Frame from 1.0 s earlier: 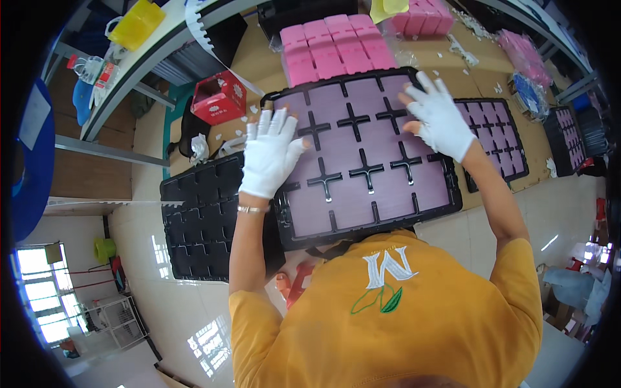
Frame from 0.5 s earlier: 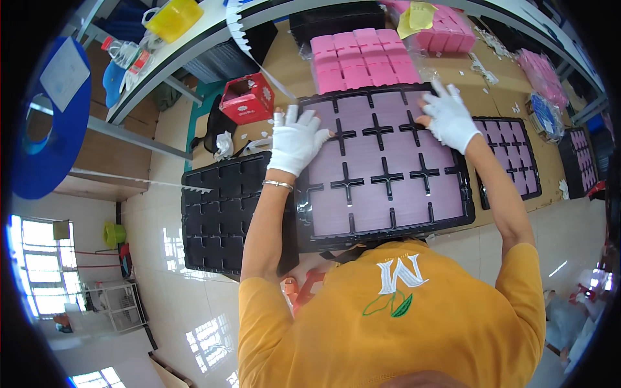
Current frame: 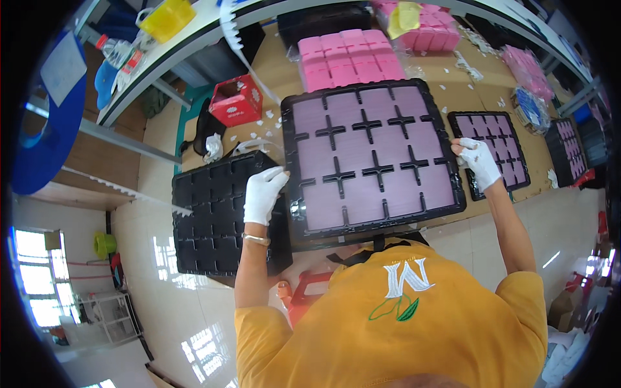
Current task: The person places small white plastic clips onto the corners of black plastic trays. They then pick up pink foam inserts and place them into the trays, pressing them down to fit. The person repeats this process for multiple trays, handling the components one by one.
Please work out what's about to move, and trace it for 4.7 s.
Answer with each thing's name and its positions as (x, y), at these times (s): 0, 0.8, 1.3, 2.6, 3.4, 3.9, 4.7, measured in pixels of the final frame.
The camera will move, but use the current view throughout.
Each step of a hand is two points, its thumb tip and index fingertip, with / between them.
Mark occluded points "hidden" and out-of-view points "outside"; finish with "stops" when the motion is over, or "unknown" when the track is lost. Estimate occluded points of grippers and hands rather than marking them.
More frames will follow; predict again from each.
black tray with pink foam inserts: (372, 157) (491, 145) (474, 159) (481, 152) (493, 139) stops
white strip of plastic clips: (236, 47) (236, 47) (236, 47) (227, 44) (223, 49) (225, 77) (255, 84)
left hand: (286, 172)/(284, 169) (465, 142)/(459, 142) (439, 167)/(435, 165) (315, 87)/(303, 79) (219, 104)/(222, 100) (238, 155)/(241, 152) (266, 142)/(273, 139)
right hand: (453, 148)/(452, 145) (525, 152)/(523, 155) (510, 154)/(509, 155) (501, 121)/(500, 117) outside outside (273, 112)/(275, 114)

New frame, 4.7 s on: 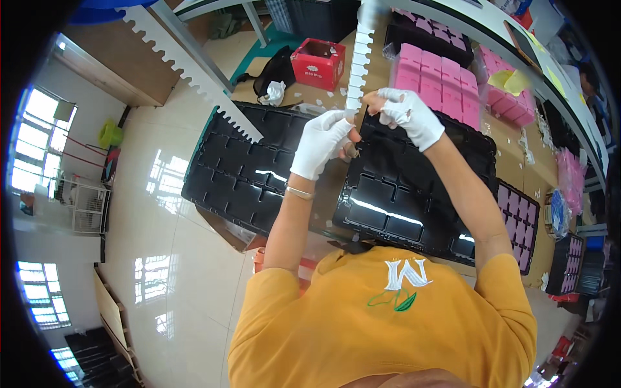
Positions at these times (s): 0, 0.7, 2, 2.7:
white strip of plastic clips: (360, 60) (359, 55) (362, 54) (355, 73)
small white plastic clip: hidden (388, 100) (356, 94) (364, 203)
left hand: (349, 118)/(354, 118) (343, 114)/(347, 103) (346, 107)/(347, 100) (348, 96)/(354, 95)
right hand: (373, 95)/(369, 97) (392, 100)/(395, 102) (360, 92)/(370, 102) (372, 187)/(370, 180)

